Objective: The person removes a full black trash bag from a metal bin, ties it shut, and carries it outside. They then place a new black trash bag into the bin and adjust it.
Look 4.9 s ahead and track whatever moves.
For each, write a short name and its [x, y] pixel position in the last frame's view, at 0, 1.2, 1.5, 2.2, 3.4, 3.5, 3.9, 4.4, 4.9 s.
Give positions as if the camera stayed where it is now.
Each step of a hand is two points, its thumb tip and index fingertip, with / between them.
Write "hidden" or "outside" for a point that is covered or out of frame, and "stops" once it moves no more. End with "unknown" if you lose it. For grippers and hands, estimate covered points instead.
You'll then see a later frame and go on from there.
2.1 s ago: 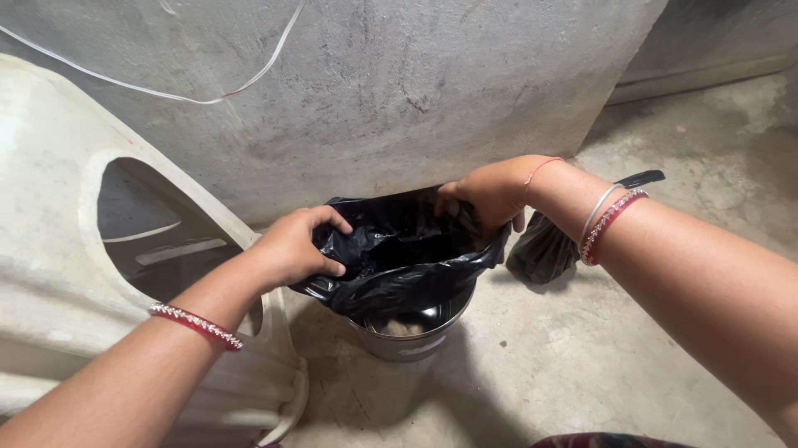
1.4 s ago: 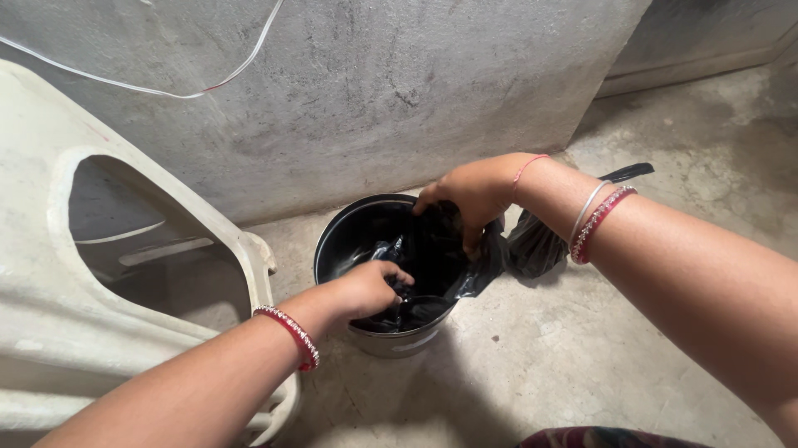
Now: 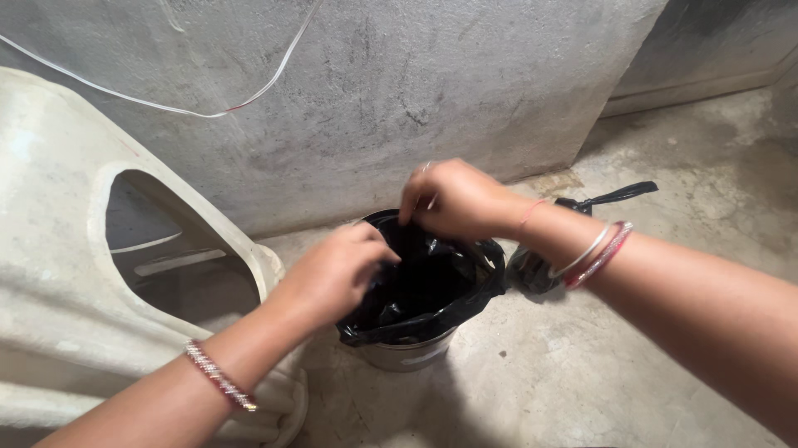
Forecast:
open black bin liner: [421, 284] [406, 276] [412, 270] [409, 287] [403, 280] [406, 281] [409, 282] [400, 280] [396, 284]
left hand: [369, 274]/[383, 263] [357, 261]/[365, 218] [383, 349]/[355, 222] [351, 350]/[349, 222] [355, 263]/[353, 220] [373, 294]/[374, 225] [378, 360]/[397, 249] [364, 374]/[371, 325] [364, 370]/[356, 352]
right hand: [425, 222]/[412, 219] [453, 237]/[423, 199] [481, 292]/[432, 216] [500, 293]/[443, 219] [449, 247]/[427, 221] [452, 257]/[418, 221] [495, 298]/[427, 241] [487, 319]/[473, 296] [504, 325]/[495, 313]

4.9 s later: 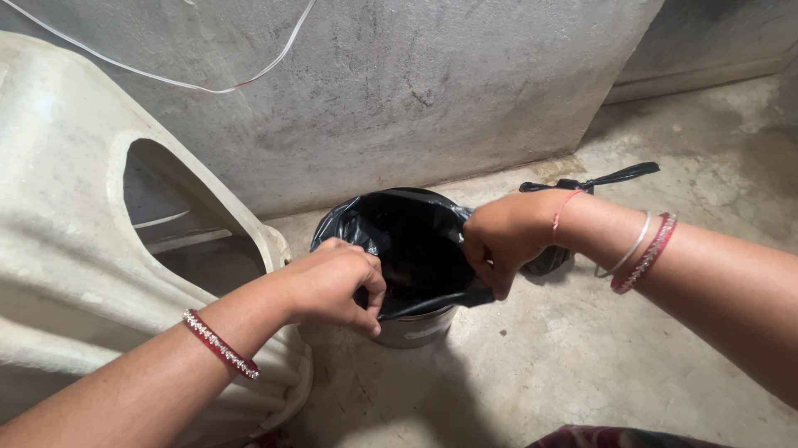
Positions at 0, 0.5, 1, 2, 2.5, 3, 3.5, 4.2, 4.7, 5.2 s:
open black bin liner: [401, 255] [409, 254] [413, 267] [417, 255] [403, 255] stops
tied full black trash bag: [550, 249] [550, 249] [550, 249] [550, 249] [550, 249] [550, 249] [550, 249] [550, 249] [615, 190] [696, 127]
left hand: [369, 339]/[362, 322] [379, 322]/[397, 270] [375, 330]/[401, 237] [412, 309]/[383, 198] [388, 229]/[355, 149] [422, 146]/[410, 93] [639, 231]/[639, 204] [613, 244]/[605, 230] [618, 251]/[603, 236] [586, 174]/[548, 114]
right hand: [505, 298]/[497, 288] [473, 274]/[457, 250] [507, 288]/[470, 235] [493, 252]/[452, 180] [469, 200]/[434, 144] [533, 140]/[527, 104] [583, 176]/[590, 152] [553, 188]/[549, 169] [550, 216]/[549, 206] [617, 152]/[625, 156]

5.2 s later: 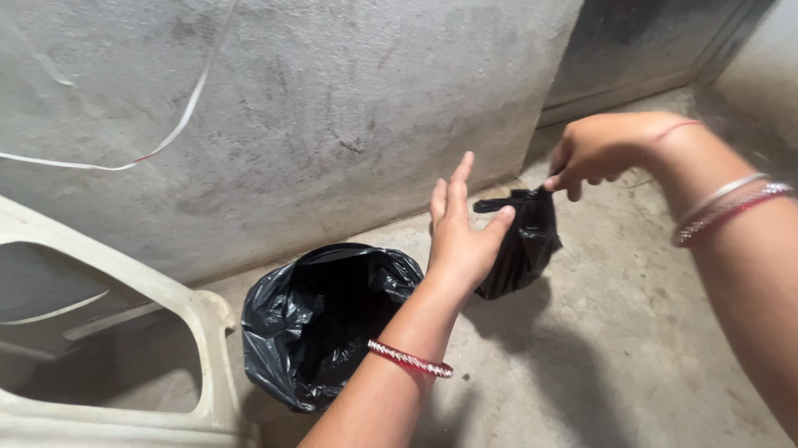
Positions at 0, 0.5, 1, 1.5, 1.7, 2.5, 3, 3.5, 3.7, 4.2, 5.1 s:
tied full black trash bag: [520, 244] [532, 250] [516, 243] [519, 256] [531, 257] [525, 253] [522, 198] [504, 173] [517, 136] hidden hidden
left hand: [514, 214]/[470, 157] [521, 216]/[516, 183] [523, 180]/[519, 185] [536, 196]/[530, 173] [543, 189]/[540, 192] [536, 147]/[537, 174] [557, 213]/[474, 151] [520, 196]/[480, 157] [521, 174]/[503, 153] outside unknown
right hand: [545, 186]/[554, 187] [578, 164]/[581, 159] [578, 142]/[573, 144] [551, 142]/[554, 144] [541, 145]/[556, 150] [558, 167]/[553, 162] [568, 88]/[555, 100] [553, 47]/[549, 59] [555, 39]/[550, 48] unknown

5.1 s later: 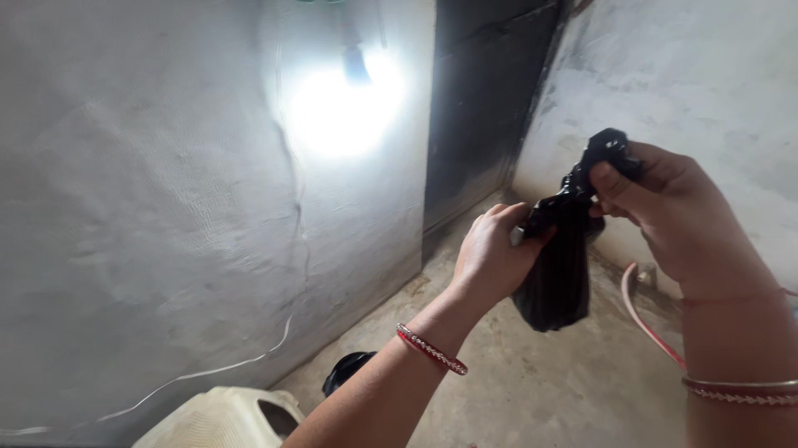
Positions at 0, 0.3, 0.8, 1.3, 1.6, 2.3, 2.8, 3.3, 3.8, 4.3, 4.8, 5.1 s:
tied full black trash bag: [555, 261] [492, 300] [394, 326] outside outside hidden hidden hidden hidden hidden hidden hidden
left hand: [552, 232]/[541, 214] [506, 253]/[487, 226] [377, 291]/[344, 270] outside outside unknown
right hand: [599, 170]/[586, 182] [540, 174]/[524, 182] [384, 214]/[372, 217] outside unknown

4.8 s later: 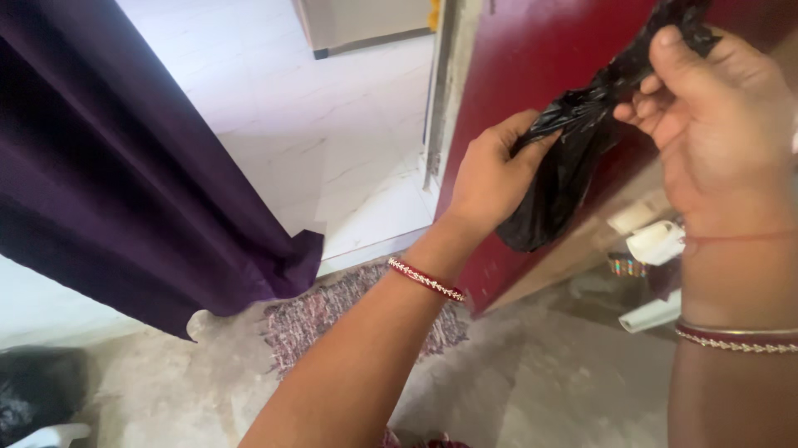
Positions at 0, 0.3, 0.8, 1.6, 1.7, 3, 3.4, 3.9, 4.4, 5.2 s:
tied full black trash bag: [559, 168] [468, 101] outside outside outside outside outside outside outside outside
left hand: [550, 134]/[553, 126] [476, 55]/[478, 52] outside/[405, 2] outside outside outside outside outside outside outside
right hand: [668, 34]/[660, 64] outside outside outside outside outside outside outside outside outside

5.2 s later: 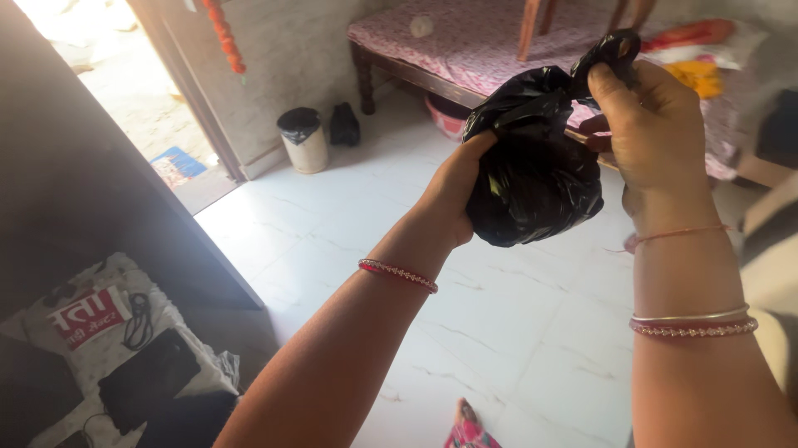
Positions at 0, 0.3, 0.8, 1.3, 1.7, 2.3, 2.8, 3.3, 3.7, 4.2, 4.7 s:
tied full black trash bag: [531, 162] [492, 87] [409, 47] outside outside outside outside outside outside outside outside
left hand: [494, 133]/[525, 141] [458, 69]/[483, 73] [379, 40]/[397, 44] outside/[294, 2] outside outside outside outside outside outside outside
right hand: [598, 75]/[592, 81] outside/[530, 3] outside outside outside outside outside outside outside outside outside

